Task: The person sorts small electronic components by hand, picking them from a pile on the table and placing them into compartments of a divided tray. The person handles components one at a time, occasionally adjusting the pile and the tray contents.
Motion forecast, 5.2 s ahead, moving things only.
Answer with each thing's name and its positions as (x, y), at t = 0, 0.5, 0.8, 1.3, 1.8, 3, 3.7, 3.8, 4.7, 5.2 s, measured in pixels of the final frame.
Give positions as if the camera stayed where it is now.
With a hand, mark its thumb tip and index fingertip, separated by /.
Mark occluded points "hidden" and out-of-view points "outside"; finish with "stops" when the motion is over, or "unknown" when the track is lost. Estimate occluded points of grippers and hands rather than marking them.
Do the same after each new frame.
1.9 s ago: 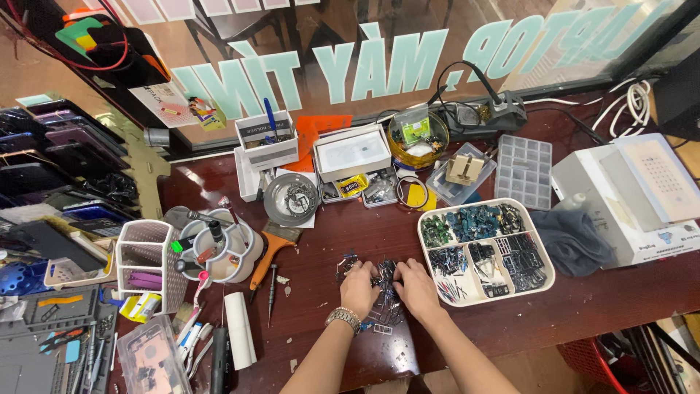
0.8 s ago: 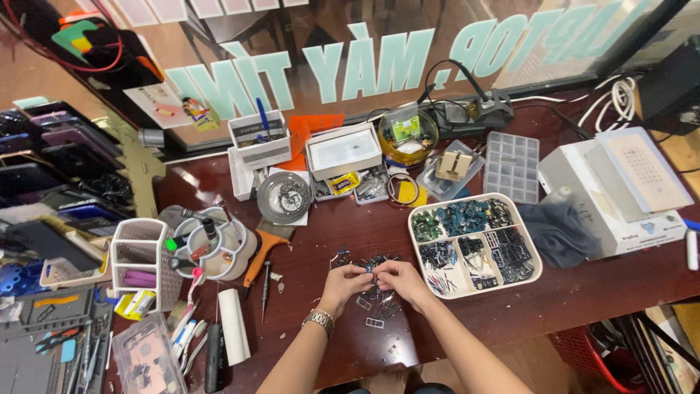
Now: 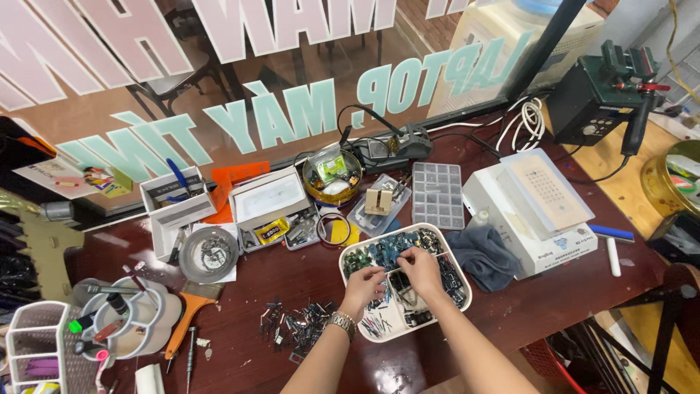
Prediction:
small silver component: hidden (402, 251) (420, 243) (418, 241) hidden hidden hidden hidden hidden hidden
small green circuit board: hidden hidden (383, 251) (375, 255) (347, 273) hidden hidden hidden hidden hidden
small dark SIM tray: hidden hidden hidden hidden hidden hidden (304, 340) (305, 336) (310, 299) (320, 290)
left hand: (383, 274)/(385, 272) (399, 255)/(399, 255) (388, 253)/(386, 248) (379, 261)/(375, 255) (340, 277)/(343, 273) (309, 371)/(304, 356) (298, 344)/(293, 341) (296, 339)/(290, 338) (307, 306)/(309, 308) (306, 299)/(310, 302)
right hand: (400, 260)/(404, 259) (407, 254)/(413, 236) (426, 244)/(424, 240) (424, 242)/(422, 238) (354, 274)/(353, 270) (322, 304)/(323, 295) (327, 361)/(316, 346) (330, 362)/(317, 349) (314, 306)/(316, 302) (321, 299)/(320, 288)

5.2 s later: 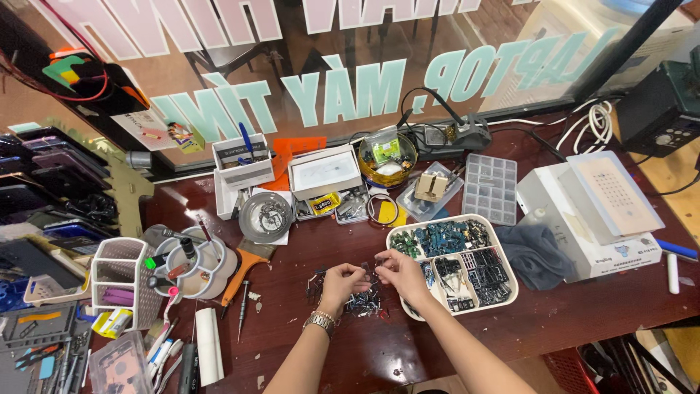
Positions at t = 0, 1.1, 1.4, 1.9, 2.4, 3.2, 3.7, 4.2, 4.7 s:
small dark SIM tray: (377, 263) (459, 264) (495, 255) (495, 249) hidden hidden hidden hidden hidden
left hand: (361, 269)/(363, 273) (458, 269)/(456, 271) (476, 267)/(476, 261) (477, 270)/(477, 249) (473, 264)/(474, 247) (338, 295)/(337, 291) (335, 305)/(333, 301) (352, 323)/(348, 310) (342, 304)/(342, 298)
right hand: (377, 270)/(377, 260) (463, 272)/(460, 264) (500, 259)/(500, 255) (497, 255)/(500, 247) (484, 248)/(486, 248) (364, 297)/(361, 290) (358, 296)/(362, 292) (370, 287)/(372, 286) (369, 296)/(372, 292)

